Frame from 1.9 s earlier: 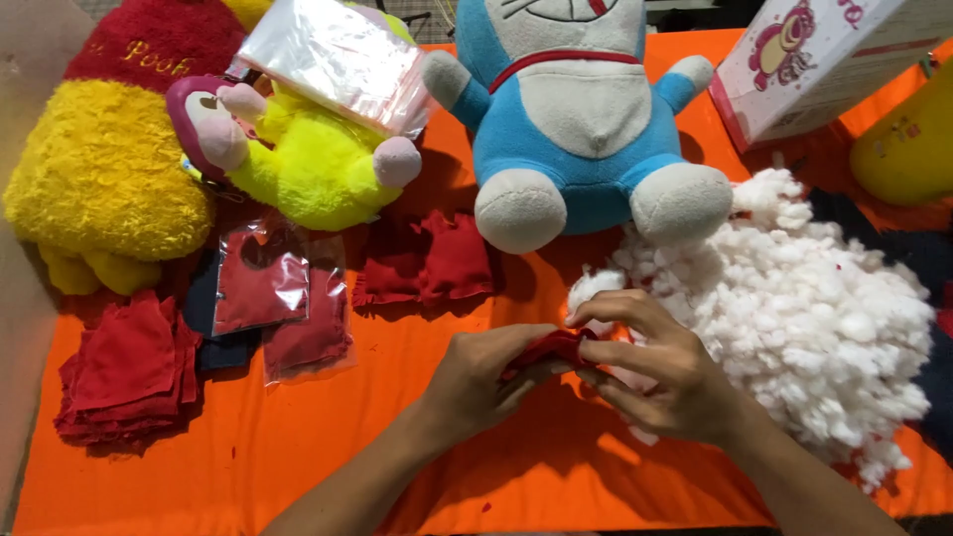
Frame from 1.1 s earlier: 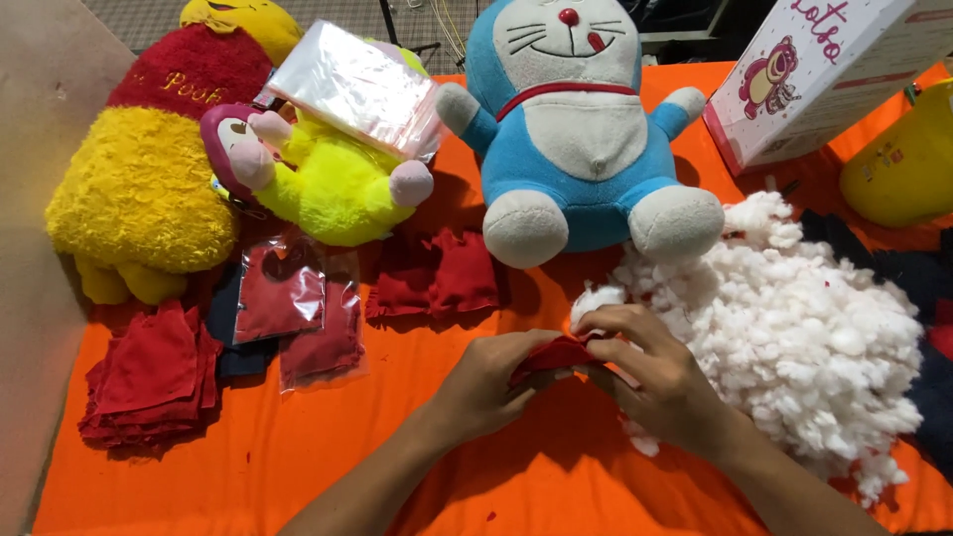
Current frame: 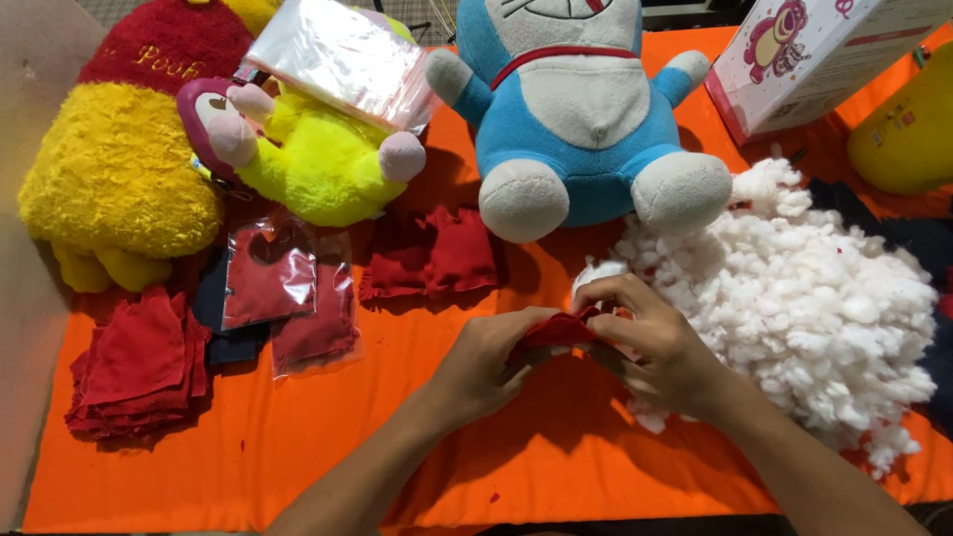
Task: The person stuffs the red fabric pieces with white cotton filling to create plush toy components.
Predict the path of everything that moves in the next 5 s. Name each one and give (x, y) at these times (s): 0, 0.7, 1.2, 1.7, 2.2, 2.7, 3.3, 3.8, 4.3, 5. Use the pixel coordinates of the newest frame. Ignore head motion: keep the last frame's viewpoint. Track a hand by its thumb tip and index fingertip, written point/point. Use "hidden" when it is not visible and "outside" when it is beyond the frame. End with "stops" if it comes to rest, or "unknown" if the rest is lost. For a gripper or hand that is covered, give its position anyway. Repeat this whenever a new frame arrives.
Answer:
left hand: (559, 341)/(577, 315) (550, 347)/(566, 313) (556, 349)/(572, 318) (555, 357)/(570, 318) (544, 339)/(555, 307) (547, 343)/(558, 319) (559, 354)/(568, 337) (556, 352)/(564, 340) (546, 348)/(555, 346) (555, 364)/(568, 317)
right hand: (577, 336)/(585, 337) (584, 337)/(589, 346) (579, 347)/(593, 354) (571, 365)/(583, 340) (634, 312)/(618, 295) (624, 318)/(584, 287) (601, 343)/(572, 301) (609, 327)/(583, 305) (635, 299)/(601, 279) (601, 345)/(590, 332)

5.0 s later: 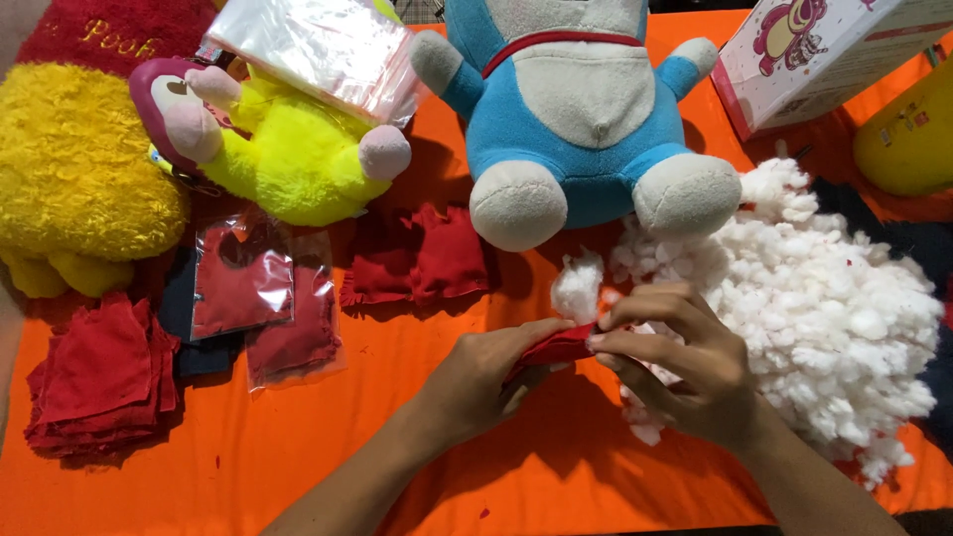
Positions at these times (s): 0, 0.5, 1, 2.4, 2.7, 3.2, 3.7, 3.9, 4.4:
red fabric pouch: (558, 345) (559, 347) (563, 356) (571, 352) (574, 355) (573, 357) (584, 366) (578, 361) (585, 368)
left hand: (554, 369)/(569, 319) (557, 372)/(569, 321) (551, 380)/(573, 335) (547, 377)/(572, 331) (550, 377)/(574, 336) (558, 376)/(580, 341) (563, 382)/(583, 350) (566, 371)/(580, 342) (572, 386)/(586, 355)
right hand: (606, 353)/(595, 340) (595, 367)/(597, 338) (588, 375)/(588, 358) (591, 369)/(601, 359) (592, 373)/(588, 365) (604, 388)/(587, 373) (587, 399)/(574, 371) (583, 390)/(582, 374) (591, 356)/(577, 275)

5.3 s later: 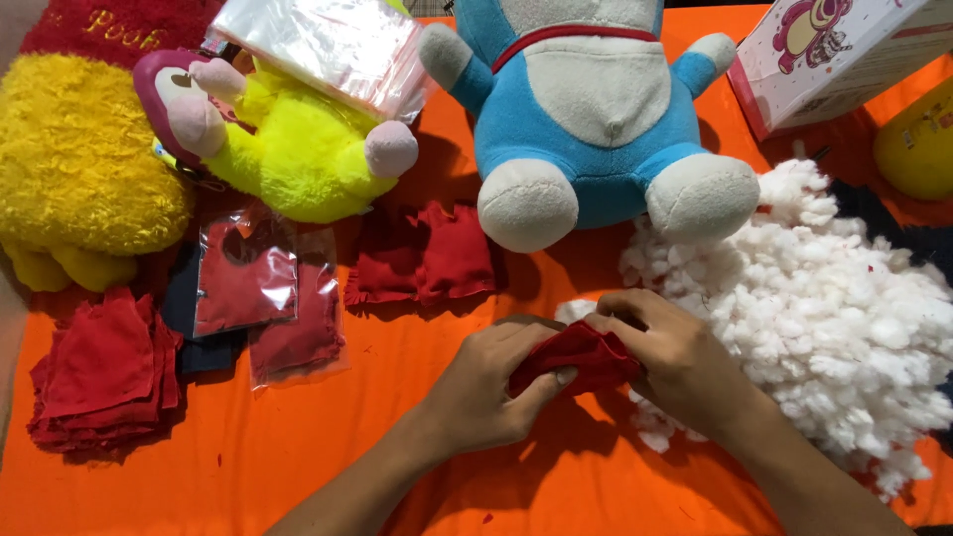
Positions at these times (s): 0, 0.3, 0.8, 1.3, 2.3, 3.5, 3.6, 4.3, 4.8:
red fabric pouch: (578, 359) (578, 361) (580, 360) (580, 356) (583, 371) (587, 377) (586, 379) (559, 326) (564, 342)
small white cotton tuft: (576, 313) (576, 313) (575, 315) (574, 309) (586, 314) (591, 315) (591, 317) (595, 307) (595, 307)
left hand: (570, 375)/(575, 343) (572, 377)/(576, 343) (572, 376)/(574, 343) (571, 376)/(571, 334) (580, 387)/(575, 361) (574, 392)/(566, 369) (576, 390)/(567, 370) (561, 342)/(556, 311) (567, 366)/(568, 320)
right hand: (590, 353)/(590, 321) (593, 355)/(594, 323) (609, 358)/(594, 320) (602, 340)/(596, 316) (607, 335)/(606, 314) (626, 313)/(632, 292) (641, 305)/(641, 297) (657, 301)/(662, 286) (619, 338)/(628, 315)

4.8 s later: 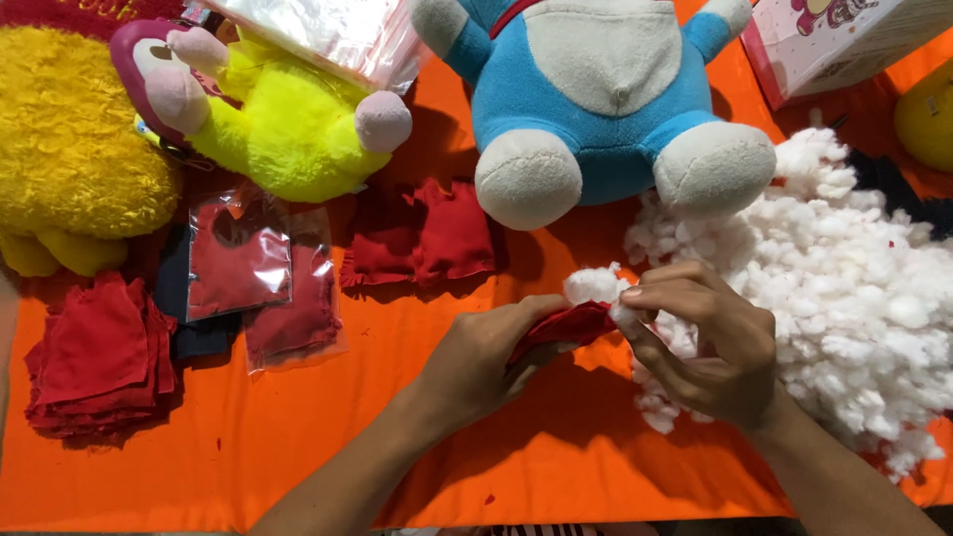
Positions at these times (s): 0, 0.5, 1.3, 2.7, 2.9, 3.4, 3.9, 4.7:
red fabric pouch: (564, 328) (564, 328) (573, 333) (578, 346) (576, 341) (578, 338) (583, 341) (581, 349)
left hand: (567, 352)/(569, 304) (567, 353)/(572, 303) (565, 350)/(577, 308) (550, 348)/(569, 318) (548, 347)/(571, 315) (567, 359)/(579, 316) (572, 362)/(590, 319) (573, 366)/(588, 334)
right hand: (621, 323)/(631, 299) (595, 355)/(598, 333) (589, 365)/(577, 326) (604, 341)/(631, 358) (599, 341)/(612, 340) (598, 357)/(609, 336) (600, 372)/(594, 344) (592, 382)/(597, 369)

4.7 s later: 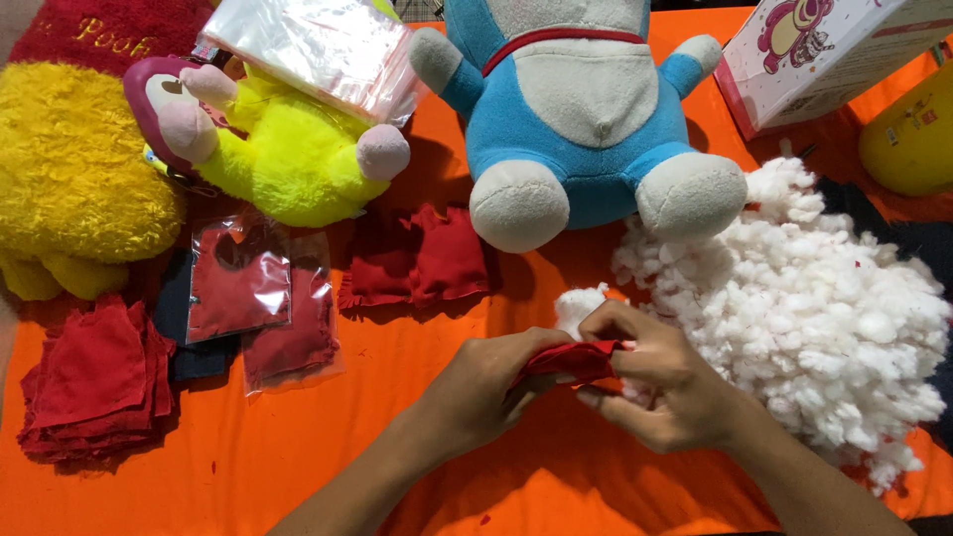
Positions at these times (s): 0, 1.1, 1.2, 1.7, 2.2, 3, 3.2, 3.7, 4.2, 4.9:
red fabric pouch: (569, 362) (557, 382) (556, 382) (551, 372) (554, 371) (550, 346) (552, 348) (557, 355) (573, 364) (580, 369)
left hand: (561, 379)/(575, 347) (535, 391)/(548, 368) (536, 390)/(550, 367) (529, 383)/(540, 364) (533, 384)/(547, 362) (544, 367)/(553, 327) (556, 371)/(557, 329) (548, 374)/(564, 333) (564, 378)/(581, 337) (565, 385)/(583, 342)
right hand: (580, 394)/(584, 381) (583, 341)/(579, 316) (578, 343)/(569, 309) (573, 347)/(565, 333) (579, 349)/(569, 334) (607, 340)/(598, 321) (601, 347)/(609, 319) (586, 372)/(563, 355) (585, 385)/(585, 362) (576, 388)/(566, 364)

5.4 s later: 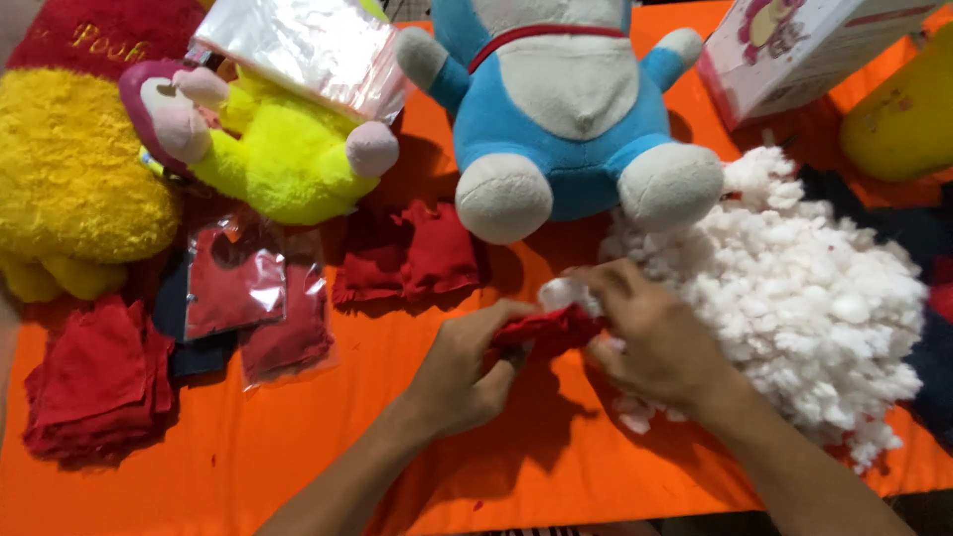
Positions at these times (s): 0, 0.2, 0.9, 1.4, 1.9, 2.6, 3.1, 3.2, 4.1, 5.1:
red fabric pouch: (546, 329) (551, 360) (549, 364) (553, 364) (555, 365) (555, 360) (554, 356) (554, 354) (553, 353) (562, 362)
small white cotton tuft: (566, 295) (558, 300) (561, 312) (556, 310) (550, 326) (565, 316) (568, 321) (564, 318) (563, 312) (560, 322)
left hand: (518, 349)/(548, 319) (522, 379)/(551, 352) (527, 379)/(557, 349) (526, 384)/(552, 350) (527, 378)/(543, 353) (528, 376)/(542, 354) (526, 378)/(542, 349) (526, 376)/(542, 347) (524, 375)/(544, 346) (524, 384)/(554, 351)
right hand: (600, 334)/(572, 277) (575, 314)/(565, 291) (567, 339)/(566, 321) (573, 334)/(565, 318) (581, 353)/(565, 349) (587, 359)/(564, 348) (593, 330)/(587, 328) (592, 327)/(590, 322) (575, 328)/(573, 324) (579, 326)/(576, 313)

